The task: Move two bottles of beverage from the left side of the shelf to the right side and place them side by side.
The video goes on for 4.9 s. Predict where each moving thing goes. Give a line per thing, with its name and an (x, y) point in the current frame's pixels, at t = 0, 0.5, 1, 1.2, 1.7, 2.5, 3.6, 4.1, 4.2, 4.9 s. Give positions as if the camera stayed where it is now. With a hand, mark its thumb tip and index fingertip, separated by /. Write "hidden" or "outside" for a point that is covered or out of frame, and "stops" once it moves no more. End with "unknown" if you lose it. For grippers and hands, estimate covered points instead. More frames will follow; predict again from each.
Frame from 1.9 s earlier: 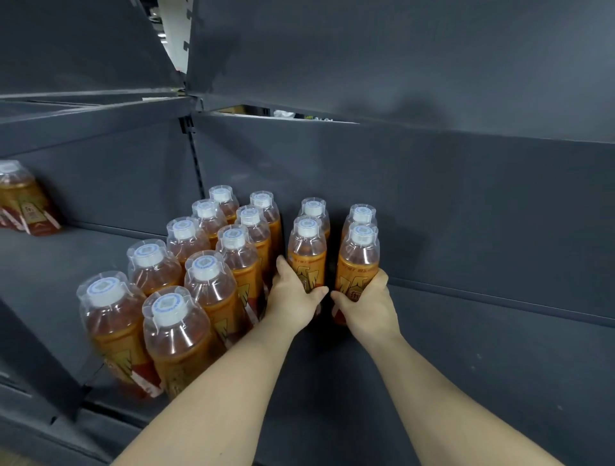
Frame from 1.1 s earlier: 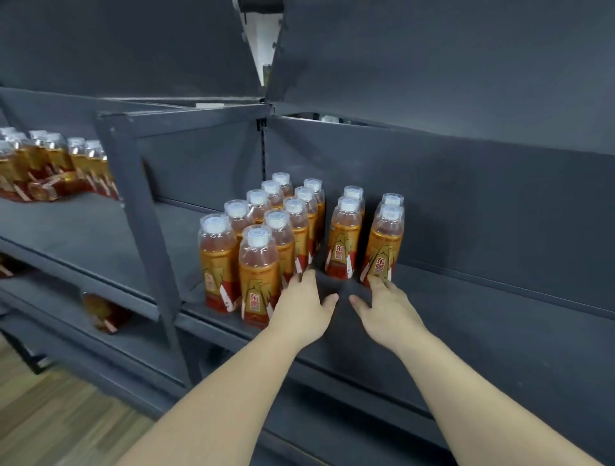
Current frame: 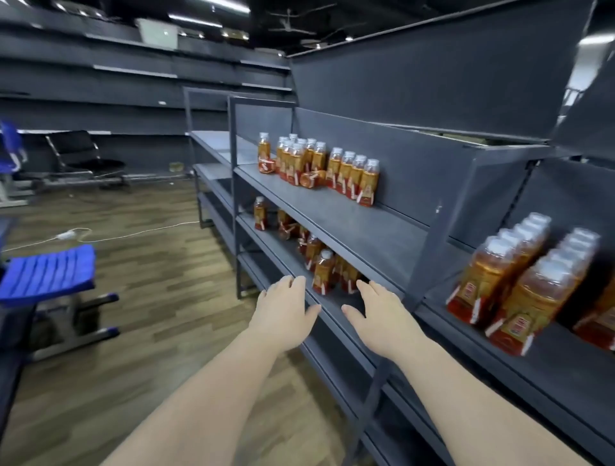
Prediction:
orange drink bottle: (356, 178) (356, 178) (356, 178) (356, 178) (356, 178) (356, 178) (361, 176) (361, 177) (362, 177) (368, 184)
orange drink bottle: (368, 183) (368, 183) (368, 183) (368, 183) (368, 183) (368, 183) (373, 185) (375, 185) (375, 185) (380, 194)
left hand: (319, 301)/(304, 281) (303, 245)/(289, 237) (305, 223)/(297, 216) (301, 210)/(295, 204) (311, 195)/(308, 189) (347, 183)/(346, 177) (361, 180)/(356, 168) (363, 181)/(356, 172) (363, 181)/(357, 173) (370, 188)/(364, 181)
right hand: (344, 302)/(359, 276) (322, 243)/(330, 235) (318, 222)/(328, 216) (313, 211)/(325, 204) (331, 197)/(346, 192) (360, 186)/(379, 182) (364, 186)/(381, 185) (364, 185)/(384, 185) (365, 184)/(382, 185) (371, 192)/(390, 194)

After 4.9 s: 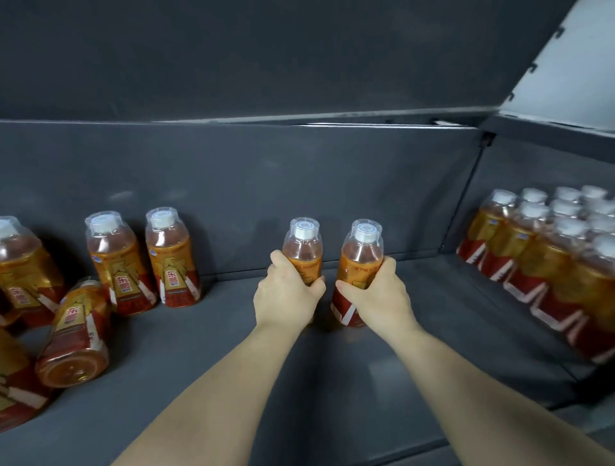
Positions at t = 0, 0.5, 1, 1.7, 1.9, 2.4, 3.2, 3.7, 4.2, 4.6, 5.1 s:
orange drink bottle: (303, 264) (498, 353) outside outside outside outside outside outside (607, 249) stops
orange drink bottle: (357, 273) (586, 383) outside outside outside outside outside outside outside stops
left hand: (323, 272)/(290, 264) (536, 371)/(482, 346) outside outside outside outside outside outside/(603, 241) outside/(597, 242) stops
right hand: (337, 279)/(371, 261) (555, 385)/(608, 365) outside outside outside outside outside outside outside outside outside

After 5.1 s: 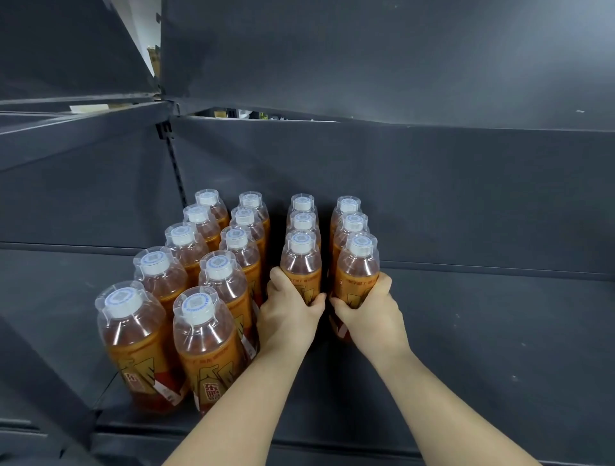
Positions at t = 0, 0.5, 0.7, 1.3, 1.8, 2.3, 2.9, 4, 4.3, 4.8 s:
left hand: (321, 287)/(274, 265) (321, 288)/(275, 266) (323, 290)/(274, 267) (334, 330)/(295, 297) (323, 430)/(293, 359) outside outside outside outside outside
right hand: (333, 295)/(369, 282) (330, 295)/(366, 281) (329, 297)/(366, 280) (362, 349)/(374, 314) (338, 404)/(338, 353) outside outside outside outside outside

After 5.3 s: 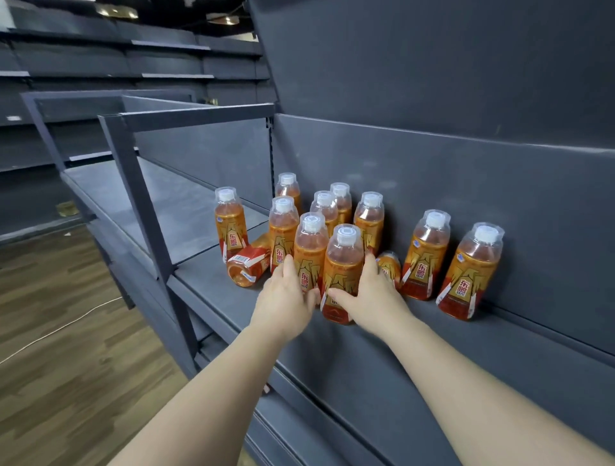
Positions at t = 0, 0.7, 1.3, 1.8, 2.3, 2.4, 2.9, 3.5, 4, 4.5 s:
orange drink bottle: (309, 257) (313, 255) (307, 254) (311, 267) (448, 363) (508, 416) hidden hidden hidden hidden
orange drink bottle: (341, 274) (342, 273) (341, 274) (357, 296) (548, 447) outside hidden hidden hidden hidden
left hand: (320, 287)/(298, 254) (325, 272)/(305, 242) (322, 267)/(302, 243) (326, 279)/(306, 250) (475, 395)/(438, 320) (543, 461)/(496, 363) unknown
right hand: (326, 289)/(366, 245) (318, 276)/(358, 256) (316, 272)/(365, 251) (334, 293)/(376, 272) (505, 426)/(589, 418) outside unknown

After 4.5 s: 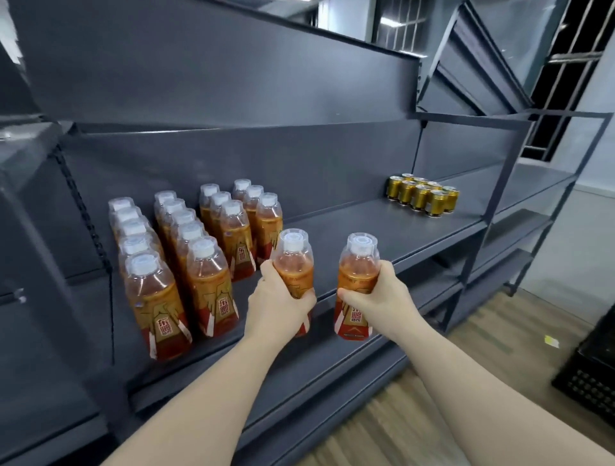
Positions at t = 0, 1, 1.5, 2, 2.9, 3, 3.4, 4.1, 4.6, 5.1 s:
orange drink bottle: (293, 277) (253, 247) (247, 249) stops
orange drink bottle: (357, 286) (290, 243) (287, 241) stops
left hand: (313, 284)/(277, 261) (268, 250)/(231, 240) (263, 250)/(224, 244) (264, 255)/(223, 243) (264, 257)/(222, 246) (264, 257)/(222, 246) (264, 257)/(222, 246) (277, 267)/(239, 261) (299, 301)/(276, 280) (197, 419)/(163, 405)
right hand: (338, 289)/(363, 266) (278, 247)/(289, 227) (279, 245)/(286, 225) (274, 245)/(283, 227) (275, 252)/(284, 227) (274, 252)/(283, 227) (274, 252)/(285, 227) (288, 269)/(298, 242) (307, 288)/(298, 267) (213, 394)/(204, 347)

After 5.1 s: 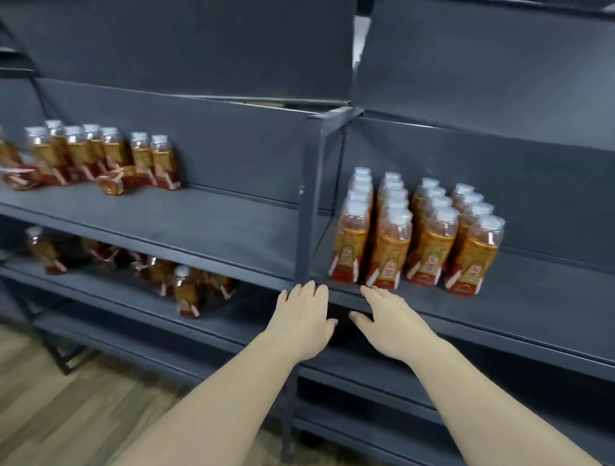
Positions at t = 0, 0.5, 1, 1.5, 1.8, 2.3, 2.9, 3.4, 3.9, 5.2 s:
orange drink bottle: (144, 160) (144, 160) (144, 160) (144, 160) (144, 160) (144, 160) (144, 160) (146, 157) (143, 158) (195, 215)
orange drink bottle: (165, 162) (165, 162) (165, 162) (165, 162) (165, 162) (165, 162) (165, 162) (165, 163) (166, 165) (210, 241)
left hand: (335, 315)/(323, 294) (138, 297)/(124, 283) (81, 239)/(65, 232) (86, 215)/(74, 210) (86, 198)/(82, 187) (111, 181)/(107, 172) (139, 157)/(124, 140) (152, 161)/(141, 148) (150, 160)/(139, 149) (195, 218)/(202, 192)
right hand: (351, 307)/(361, 280) (165, 290)/(184, 263) (109, 232)/(126, 215) (109, 210)/(126, 195) (108, 196)/(128, 182) (130, 183)/(151, 173) (149, 163)/(176, 154) (152, 160)/(174, 157) (154, 163)/(174, 158) (201, 231)/(219, 228)

